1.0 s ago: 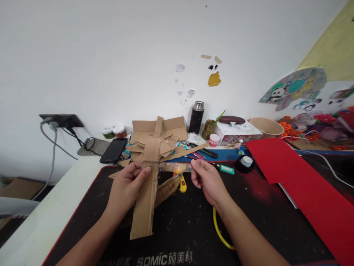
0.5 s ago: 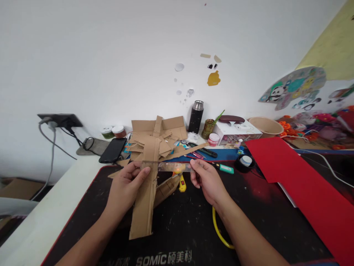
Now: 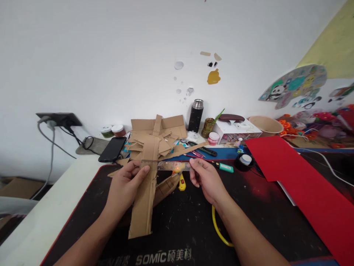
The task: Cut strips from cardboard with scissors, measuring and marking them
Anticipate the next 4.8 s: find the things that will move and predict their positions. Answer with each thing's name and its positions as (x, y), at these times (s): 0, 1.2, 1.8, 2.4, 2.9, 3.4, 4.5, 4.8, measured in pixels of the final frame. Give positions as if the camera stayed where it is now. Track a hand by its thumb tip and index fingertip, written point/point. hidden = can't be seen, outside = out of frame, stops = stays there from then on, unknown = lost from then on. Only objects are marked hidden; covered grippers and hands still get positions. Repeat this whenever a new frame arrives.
long cardboard strip: (145, 185) (132, 175) (141, 178) (157, 189) (160, 194) (158, 192) (168, 184) (171, 181)
metal ruler: (168, 166) (158, 229) (156, 247) stops
left hand: (153, 165)/(147, 171) (133, 154)/(131, 159) (144, 159)/(139, 165) (161, 173)/(155, 175) (165, 177)/(158, 179) (161, 173)/(156, 177) (116, 141)/(112, 138) (122, 147)/(114, 147)
right hand: (189, 157)/(192, 169) (172, 192)/(177, 198) (164, 205)/(172, 207) (158, 197)/(165, 190) (162, 189)/(169, 196) (169, 182)/(164, 187) (171, 182)/(172, 186) (173, 178)/(174, 182)

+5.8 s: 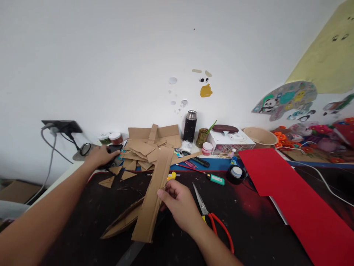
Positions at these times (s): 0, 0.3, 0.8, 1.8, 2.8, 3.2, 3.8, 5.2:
long cardboard strip: (155, 192) (153, 195) (155, 193) (155, 194) (152, 191) (152, 193) (146, 184) (121, 163)
left hand: (119, 150)/(107, 150) (95, 154)/(100, 152) (103, 143)/(102, 140) (155, 193)/(152, 204) (151, 192)/(146, 204) (152, 193)/(146, 206) (146, 183)/(145, 190) (129, 168)/(131, 170)
right hand: (154, 190)/(158, 194) (152, 193)/(156, 196) (154, 189)/(159, 195) (154, 190)/(159, 196) (151, 196)/(155, 201) (151, 196)/(154, 201) (145, 201)/(154, 206) (152, 212)/(156, 216)

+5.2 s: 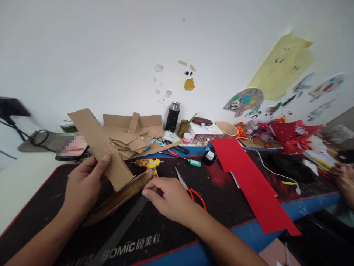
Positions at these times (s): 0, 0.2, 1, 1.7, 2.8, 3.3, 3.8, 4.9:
long cardboard strip: (103, 149) (103, 150) (98, 148) (125, 131) (121, 125) (123, 127) (117, 125) (128, 130)
red and yellow scissors: (189, 192) (189, 192) (187, 199) (161, 162) (163, 173) (168, 171) (158, 179) (159, 179)
left hand: (114, 154)/(113, 157) (113, 155)/(113, 159) (110, 151)/(110, 154) (132, 131)/(134, 138) (128, 128)/(127, 138) (131, 129)/(127, 138) (124, 129)/(123, 139) (137, 134)/(132, 143)
right hand: (141, 192)/(144, 196) (171, 194)/(173, 190) (185, 207)/(191, 202) (168, 155)/(153, 175) (179, 171)/(144, 165) (174, 158)/(150, 161) (149, 179)/(142, 182) (145, 178)/(145, 185)

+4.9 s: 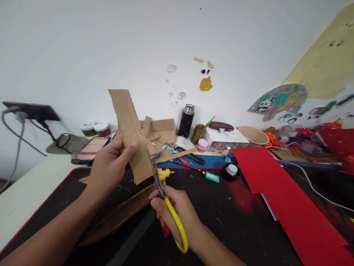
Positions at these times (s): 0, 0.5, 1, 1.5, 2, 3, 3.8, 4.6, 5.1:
long cardboard strip: (133, 137) (133, 137) (134, 137) (134, 138) (133, 138) (156, 169) (146, 179) (127, 193) (116, 200)
red and yellow scissors: (165, 201) (165, 200) (165, 200) (167, 201) (168, 196) (183, 185) (185, 185) (171, 257) (175, 259)
left hand: (142, 142)/(138, 152) (142, 142)/(139, 151) (142, 143)/(138, 152) (144, 144)/(139, 151) (143, 141)/(141, 147) (160, 169)/(150, 180) (146, 175)/(141, 179) unknown
right hand: (149, 197)/(150, 203) (148, 199)/(150, 203) (150, 198)/(151, 206) (151, 198)/(155, 209) (153, 189)/(157, 204) (178, 169)/(168, 178) (178, 167)/(172, 178) outside (173, 237)/(169, 224)

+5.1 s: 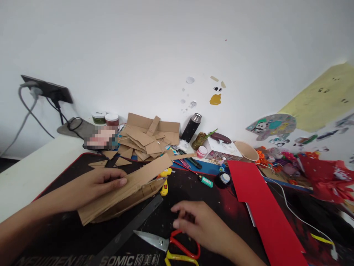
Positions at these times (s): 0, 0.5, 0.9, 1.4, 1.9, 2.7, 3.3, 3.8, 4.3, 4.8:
long cardboard strip: (127, 188) (127, 203) (142, 226) (137, 222) (135, 216) (148, 186) (183, 171) (197, 183) (201, 192) (191, 198)
cardboard boat hull: (131, 202) (131, 202) (131, 202) (131, 202) (131, 202) (131, 202) (131, 202) (132, 200) (134, 190) (132, 190)
left hand: (128, 178)/(128, 185) (129, 191)/(130, 195) (117, 175)/(123, 176) (123, 185)/(126, 186) (123, 185)/(126, 186) (124, 193)/(131, 179) (129, 185)/(132, 184) (131, 197)/(135, 191) (131, 185)/(129, 189) (128, 185)/(128, 186)
right hand: (173, 225)/(169, 215) (169, 176)/(173, 190) (179, 186)/(184, 203) (173, 180)/(179, 195) (171, 177)/(177, 192) (182, 171)/(185, 184) (203, 183)/(206, 198) (221, 193)/(226, 214) (228, 209)/(216, 222) (172, 234)/(169, 234)

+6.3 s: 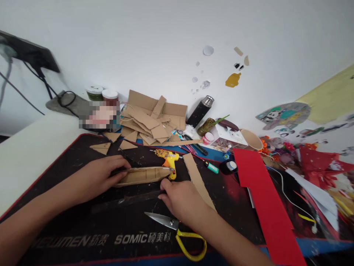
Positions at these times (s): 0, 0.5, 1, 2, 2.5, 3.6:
metal ruler: (141, 197) (139, 204) (156, 191) (154, 189) (156, 192) (152, 193)
cardboard boat hull: (138, 176) (143, 169) (149, 176) (150, 179) (150, 189) (150, 191)
left hand: (128, 171)/(129, 174) (132, 163)/(131, 163) (136, 161)/(135, 166) (139, 174)/(137, 168) (140, 169)/(140, 176) (142, 171)/(141, 176)
right hand: (162, 196)/(163, 190) (167, 208)/(173, 213) (175, 204)/(181, 209) (178, 192)/(176, 199) (175, 193)/(180, 202) (172, 197)/(178, 204)

